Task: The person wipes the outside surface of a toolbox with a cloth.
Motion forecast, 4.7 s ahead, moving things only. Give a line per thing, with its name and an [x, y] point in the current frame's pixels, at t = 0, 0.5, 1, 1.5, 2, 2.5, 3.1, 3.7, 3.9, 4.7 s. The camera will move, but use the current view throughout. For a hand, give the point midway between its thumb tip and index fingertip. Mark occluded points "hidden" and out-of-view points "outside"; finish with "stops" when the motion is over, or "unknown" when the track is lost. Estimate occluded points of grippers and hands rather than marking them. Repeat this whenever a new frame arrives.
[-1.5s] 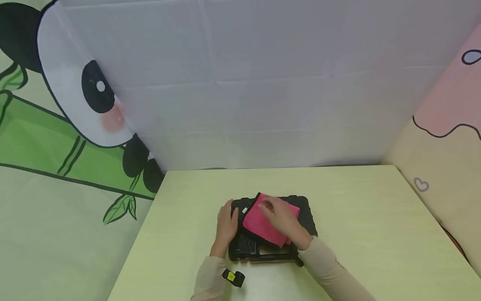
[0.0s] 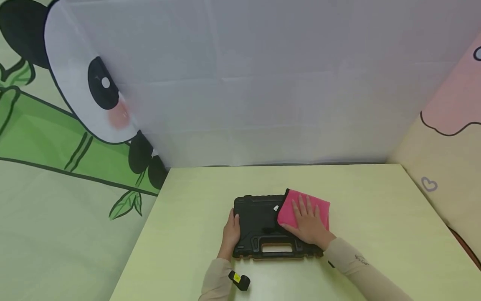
pink cloth with black trim: [304, 215] [282, 210] [264, 210] [264, 210] [297, 200] [308, 204] [312, 228] [308, 229] [298, 230] [269, 231]
right hand: [281, 212] [258, 211] [241, 213] [243, 212] [275, 201] [288, 205] [293, 231] [283, 233] [272, 232] [245, 233]

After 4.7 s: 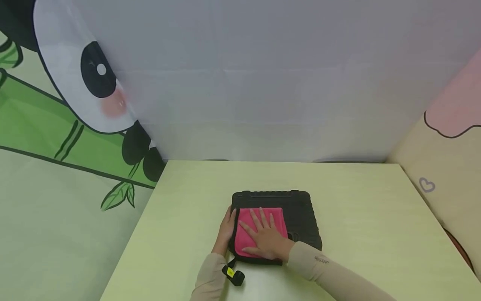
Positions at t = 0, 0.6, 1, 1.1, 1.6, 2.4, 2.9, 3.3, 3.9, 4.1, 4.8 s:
pink cloth with black trim: [260, 234] [290, 241] [307, 249] [307, 249] [303, 221] [284, 217] [256, 217] [262, 213] [307, 221] [309, 225] [256, 206]
left hand: [228, 205] [224, 208] [223, 210] [223, 210] [223, 211] [224, 216] [228, 219] [230, 218] [227, 220] [225, 220] [224, 213]
right hand: [235, 234] [270, 238] [288, 243] [288, 242] [284, 214] [262, 207] [234, 206] [244, 203] [288, 211] [290, 214] [238, 196]

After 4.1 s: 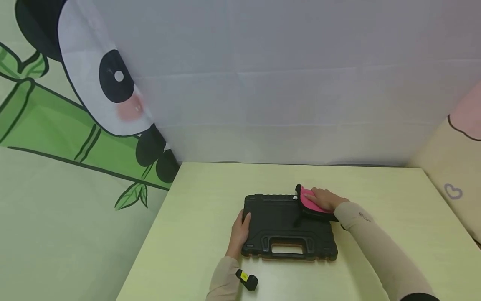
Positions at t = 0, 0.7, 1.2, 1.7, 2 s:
pink cloth with black trim: [318, 202] [266, 193] [260, 199] [282, 203] hidden
right hand: [300, 195] [249, 185] [242, 193] [267, 196] unknown

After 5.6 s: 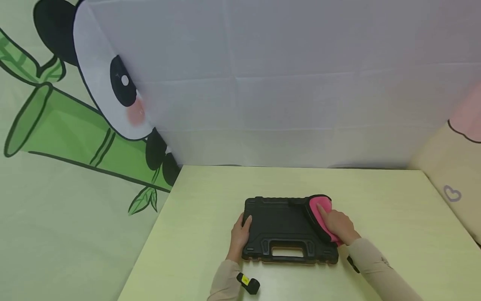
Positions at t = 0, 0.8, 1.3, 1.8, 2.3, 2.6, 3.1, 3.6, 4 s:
pink cloth with black trim: [324, 219] [335, 248] [337, 230] [335, 214] [334, 213] [340, 229] [351, 246] [339, 214] hidden
left hand: [240, 212] [244, 212] [249, 209] [251, 211] stops
right hand: [314, 215] [326, 241] [327, 224] [326, 211] [326, 210] [332, 224] [341, 238] [329, 209] unknown

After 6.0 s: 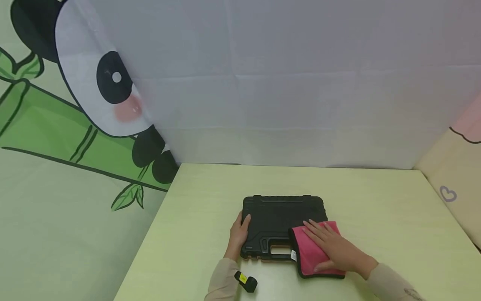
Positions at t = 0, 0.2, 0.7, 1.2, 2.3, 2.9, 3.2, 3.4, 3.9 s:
pink cloth with black trim: [318, 249] [314, 250] [277, 254] [265, 250] [317, 247] [310, 251] [287, 252] [279, 251] [259, 257]
right hand: [299, 248] [293, 249] [255, 247] [245, 242] [297, 242] [286, 244] [264, 245] [254, 245] [235, 246]

